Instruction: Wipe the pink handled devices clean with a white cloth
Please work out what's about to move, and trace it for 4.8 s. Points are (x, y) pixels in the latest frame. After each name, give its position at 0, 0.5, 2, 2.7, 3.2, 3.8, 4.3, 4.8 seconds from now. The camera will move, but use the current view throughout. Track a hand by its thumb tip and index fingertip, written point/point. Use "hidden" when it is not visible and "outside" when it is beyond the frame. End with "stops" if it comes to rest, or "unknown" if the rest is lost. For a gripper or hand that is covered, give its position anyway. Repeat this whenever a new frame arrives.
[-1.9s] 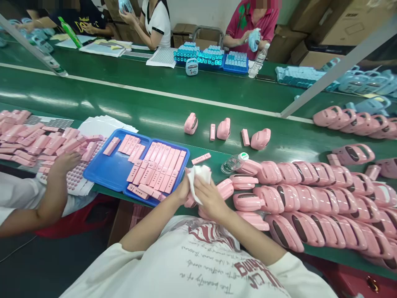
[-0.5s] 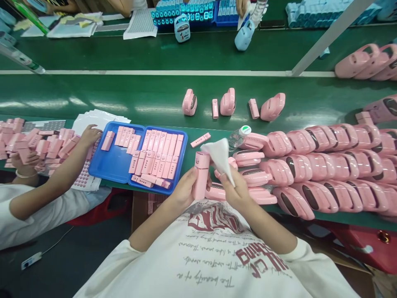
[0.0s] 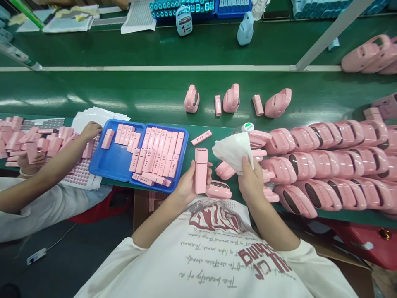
white cloth: (233, 151) (202, 159) (234, 175) (201, 168) (230, 158) (235, 164) (226, 165) (214, 166)
small pink stick microphone: (201, 171) (194, 178) (189, 98) stops
pink handled speaker: hidden hidden (196, 176) (193, 163) (206, 174) (212, 177) (210, 178) (207, 188)
left hand: (197, 159)/(209, 167) (202, 160)/(207, 177) (198, 188)/(195, 168) (195, 165)/(193, 171) (193, 163)/(200, 158) (201, 169)/(214, 148) (193, 170)/(211, 148) (196, 172)/(207, 152)
right hand: (242, 156)/(232, 150) (205, 181)/(197, 166) (245, 171)/(240, 167) (202, 187)/(192, 175) (235, 173)/(222, 160) (230, 187)/(211, 163) (228, 186)/(218, 168) (230, 193)/(217, 177)

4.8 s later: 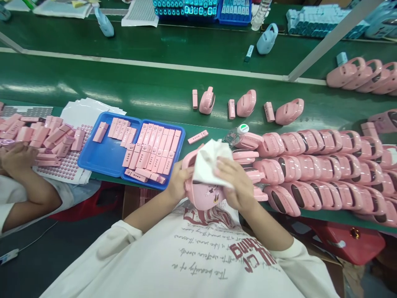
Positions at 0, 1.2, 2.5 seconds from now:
white cloth: (212, 162) (241, 162) (237, 124)
pink handled speaker: (203, 184) (192, 168) (184, 167)
left hand: (194, 167)/(206, 149) (182, 160)/(190, 148) (200, 188)/(204, 178)
right hand: (225, 188)/(214, 172) (249, 160)/(247, 156) (243, 131)/(244, 117)

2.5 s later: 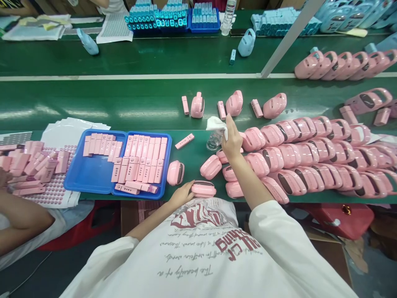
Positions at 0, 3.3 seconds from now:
pink handled speaker: (203, 189) (175, 176)
clear plastic bottle: (215, 140) (208, 147)
right hand: (223, 131)/(222, 118) (194, 168)/(176, 164)

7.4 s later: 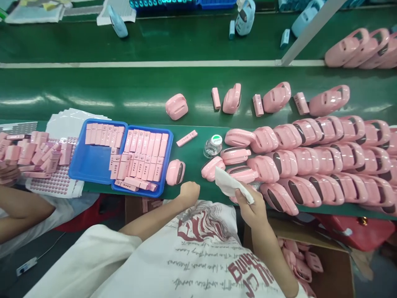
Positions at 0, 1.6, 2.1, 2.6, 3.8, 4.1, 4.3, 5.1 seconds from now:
white cloth: (232, 185) (180, 171) (206, 184) (244, 181) (298, 139) (312, 129) (233, 119) (179, 168)
pink handled speaker: (212, 168) (212, 168) (212, 168) (212, 168) (204, 175) (199, 178) (180, 178) (160, 192)
small pink stick microphone: hidden (156, 190) (161, 116) (168, 93) (165, 106) stops
clear plastic bottle: (213, 147) (213, 147) (213, 147) (213, 147) (249, 139) (257, 137) (218, 139) (195, 157)
right hand: (234, 189)/(226, 184) (187, 190)/(172, 177) (216, 183)/(205, 178) (261, 180)/(249, 177) unknown

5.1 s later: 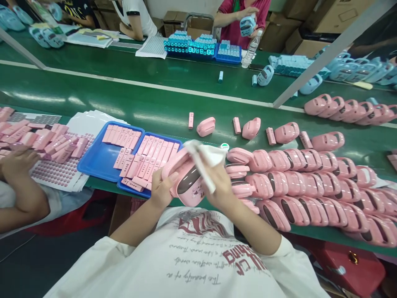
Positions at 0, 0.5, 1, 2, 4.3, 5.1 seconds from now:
white cloth: (206, 160) (200, 178) (227, 168) (224, 156) (259, 190) (248, 186)
pink handled speaker: (186, 178) (190, 170) (196, 181) (199, 170) (179, 102) (186, 115)
left hand: (180, 172)/(184, 168) (189, 165)/(195, 163) (178, 181)/(196, 164) (204, 191)/(200, 159) (183, 119)/(173, 112) (177, 151)/(176, 146)
right hand: (199, 188)/(188, 167) (200, 197)/(189, 180) (224, 195)/(213, 178) (214, 151)/(204, 155) (268, 187)/(265, 183) (254, 184)/(252, 178)

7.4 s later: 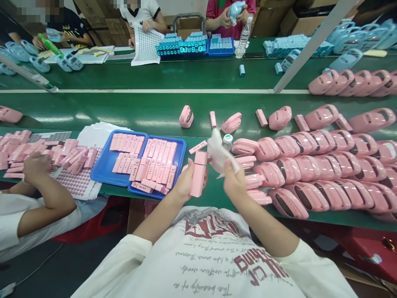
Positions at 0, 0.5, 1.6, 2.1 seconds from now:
white cloth: (220, 153) (218, 161) (204, 185) (232, 183)
small pink stick microphone: (198, 174) (188, 168) (181, 140) (185, 117)
left hand: (192, 155)/(209, 160) (184, 152)/(196, 160) (183, 134)/(185, 137) (187, 113)/(190, 113)
right hand: (222, 160)/(212, 150) (232, 153)/(220, 151) (211, 172)/(201, 179) (242, 177)/(232, 180)

